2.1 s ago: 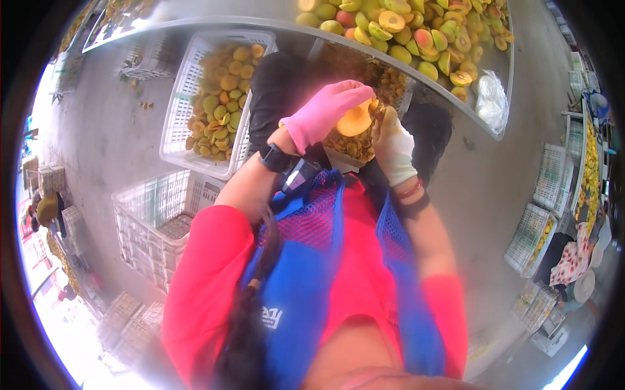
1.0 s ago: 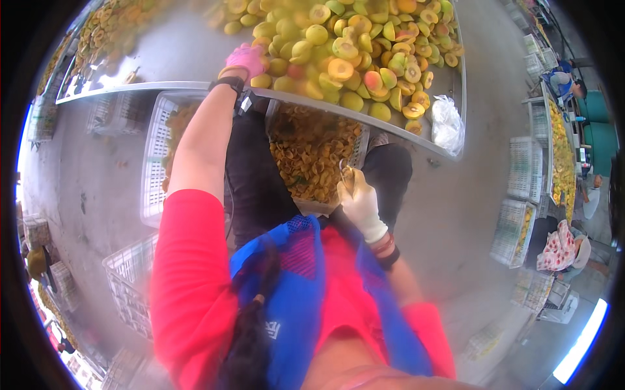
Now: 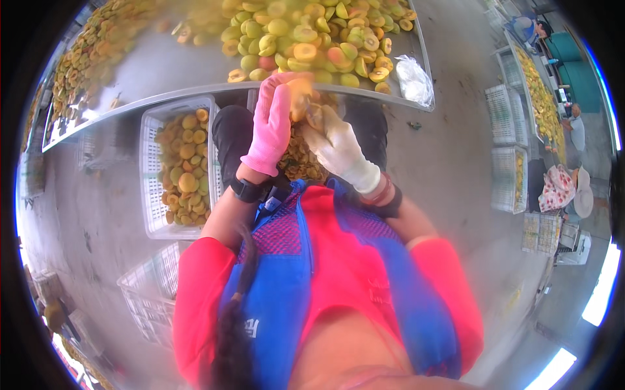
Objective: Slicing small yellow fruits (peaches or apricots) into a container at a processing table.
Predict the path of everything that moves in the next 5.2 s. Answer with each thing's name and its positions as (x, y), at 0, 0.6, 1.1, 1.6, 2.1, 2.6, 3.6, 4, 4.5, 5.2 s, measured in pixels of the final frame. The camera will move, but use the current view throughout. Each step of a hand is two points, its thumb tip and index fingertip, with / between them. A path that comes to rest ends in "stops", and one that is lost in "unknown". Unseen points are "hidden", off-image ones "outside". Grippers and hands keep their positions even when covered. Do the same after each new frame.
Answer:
small pitting knife: (312, 113) (328, 91) (347, 91) (346, 115) (341, 118) (315, 137) (339, 132) (347, 114) (342, 113) (350, 111)
yellow peach half: (299, 94) (321, 67) (347, 72) (351, 91) (346, 96) (299, 101) hidden hidden hidden hidden
red-blushed peach half: hidden hidden hidden hidden hidden hidden (317, 60) (330, 71) (345, 90) (351, 87)
left hand: (281, 86)/(299, 75) (314, 66)/(324, 56) (341, 76)/(348, 54) (337, 82)/(356, 75) (343, 73)/(353, 96) (290, 78)/(304, 94) (320, 65)/(313, 49) (339, 76)/(327, 55) (335, 79)/(347, 76) (341, 89)/(353, 73)
right hand: (306, 130)/(312, 124) (314, 101)/(316, 90) (335, 105)/(331, 98) (334, 129)/(332, 126) (327, 133)/(330, 135) (313, 157)/(318, 157) (332, 142)/(333, 143) (337, 126)/(337, 124) (332, 123)/(330, 119) (328, 125)/(329, 111)

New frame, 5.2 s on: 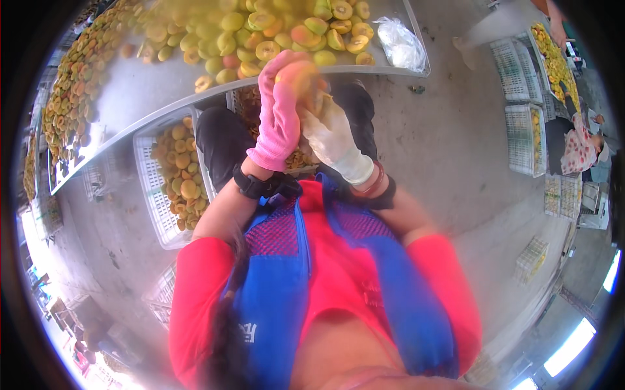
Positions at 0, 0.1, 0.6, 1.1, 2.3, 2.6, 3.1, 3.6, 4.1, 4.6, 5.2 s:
small pitting knife: (312, 100) (313, 100) (308, 102) (302, 105) (291, 127) (296, 132) (301, 152) (288, 149) (293, 136) (325, 108) (327, 115)
red-blushed peach half: (298, 78) (299, 78) (293, 80) (292, 83) (291, 106) (299, 113) (276, 115) (255, 118) hidden hidden hidden
peach pit with flesh: hidden hidden hidden hidden hidden hidden hidden (278, 136) (279, 126) (275, 117) hidden
left hand: (281, 87)/(301, 58) (286, 90)/(304, 59) (280, 86)/(299, 63) (276, 86)/(304, 72) (271, 72)/(304, 95) (295, 84)/(311, 105) (313, 122)/(313, 123) (230, 82)/(263, 102) (250, 134)/(246, 103) (276, 131)/(268, 135) (281, 55)/(263, 45)
right hand: (290, 123)/(287, 108) (289, 124)/(285, 107) (290, 113)/(289, 111) (290, 115)/(290, 125) (283, 144)/(281, 145) (283, 144)/(275, 143) (291, 163)/(275, 155) (283, 162)/(282, 160) (287, 142)/(293, 131) (314, 113)/(314, 111) (314, 121)/(316, 117)

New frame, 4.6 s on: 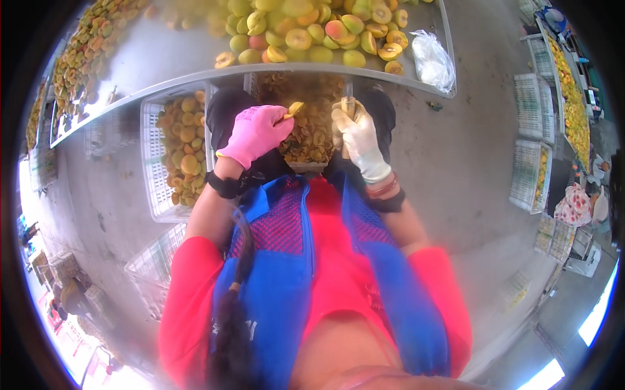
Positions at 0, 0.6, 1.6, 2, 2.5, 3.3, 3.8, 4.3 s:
small pitting knife: (347, 109) (347, 117) (336, 108) (335, 110) (328, 109) (314, 121) (314, 129) (313, 155)
yellow peach half: hidden (306, 39) (329, 83) (327, 84) (329, 86) (316, 99) (319, 109) hidden
left hand: (291, 123)/(282, 125) (310, 46)/(294, 32) (321, 79)/(334, 65) (323, 92)/(328, 63) (311, 71)/(337, 71) (296, 71)/(326, 90) (313, 86)/(330, 104) (330, 122)/(329, 131)
right hand: (334, 112)/(335, 110) (333, 120)/(335, 116) (320, 111)/(319, 115) (318, 114)/(319, 128) (314, 119)/(318, 126) (302, 131)/(305, 140) (303, 144)/(308, 148) (305, 169)/(306, 167)

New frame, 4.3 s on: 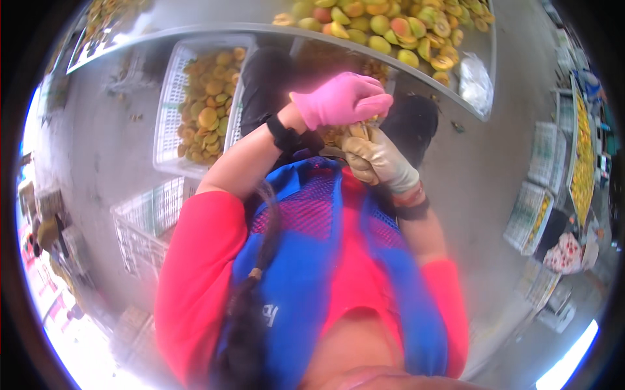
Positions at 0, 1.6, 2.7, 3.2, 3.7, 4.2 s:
small pitting knife: (358, 131) (376, 140) (374, 132) (410, 125) (413, 127) (386, 128)
left hand: (385, 102)/(377, 113) (345, 31)/(327, 16) (375, 103)/(381, 90) (384, 123)/(400, 88) (378, 112)/(386, 82) (380, 127)/(395, 87)
right hand: (347, 142)/(348, 140) (368, 143)/(372, 140) (359, 139)/(361, 133) (384, 128)/(384, 118) (387, 130)/(393, 121) (369, 137)/(361, 140)

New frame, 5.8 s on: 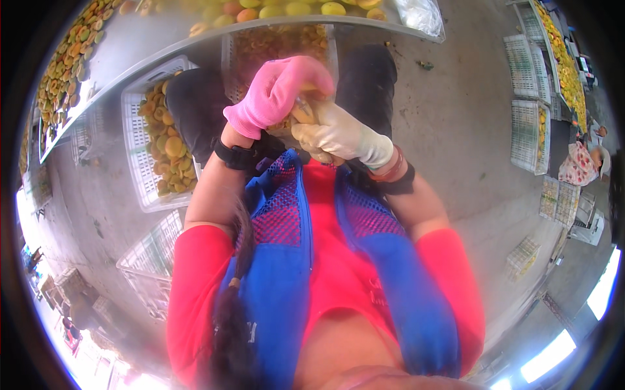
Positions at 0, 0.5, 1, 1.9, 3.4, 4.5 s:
small pitting knife: (304, 109) (288, 103) (291, 91) (305, 84) (316, 74) (310, 76)
yellow peach half: (311, 92) (256, 61) hidden hidden hidden hidden
yellow-green peach half: hidden hidden hidden (234, 4) (304, 50) (308, 48)
left hand: (304, 60)/(320, 90) (222, 34)/(274, 41) (163, 65)/(155, 62) outside/(233, 2) (293, 62)/(297, 31) (286, 43)/(310, 31)
right hand: (295, 132)/(278, 117) (285, 124)/(278, 116) (290, 102)/(294, 89) (298, 100)/(302, 92) (303, 88)/(300, 99) (293, 86)/(287, 88)

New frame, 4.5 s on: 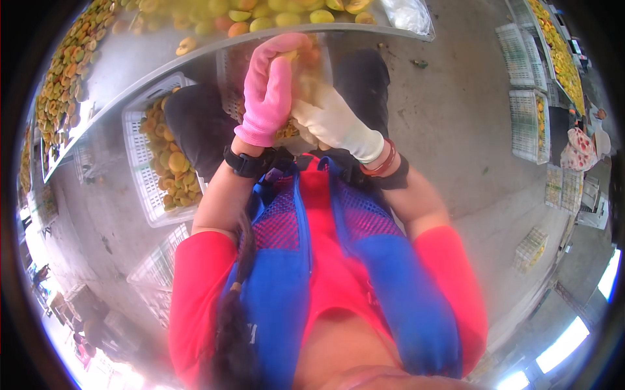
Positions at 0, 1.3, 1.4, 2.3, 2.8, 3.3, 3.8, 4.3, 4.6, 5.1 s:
small pitting knife: (304, 88) (299, 104) (299, 105) (288, 103) (295, 95) (286, 89) (292, 99) (295, 99) (294, 100) (289, 110)
yellow-green peach half: (299, 60) (298, 82) (301, 85) hidden hidden hidden hidden hidden hidden hidden
yellow-orange peach half: (186, 45) (186, 45) (186, 45) (186, 45) (205, 27) (244, 70) (270, 76) (275, 76) (275, 76) (270, 91)
left hand: (276, 58)/(300, 42) (281, 51)/(312, 79) (292, 57)/(315, 83) (171, 51)/(153, 55) (220, 24)/(215, 23) (232, 49)/(283, 46) (247, 54)/(294, 61) (259, 62)/(293, 62) (263, 58)/(298, 62) (253, 61)/(303, 72)
right hand: (288, 98)/(281, 101) (290, 125)/(296, 127) (290, 128)/(296, 128) (283, 120)/(286, 119) (288, 112)/(294, 113) (280, 112)/(277, 106) (273, 105)/(272, 104) (279, 110)/(278, 111) (277, 106)/(274, 104) (280, 129)/(282, 135)

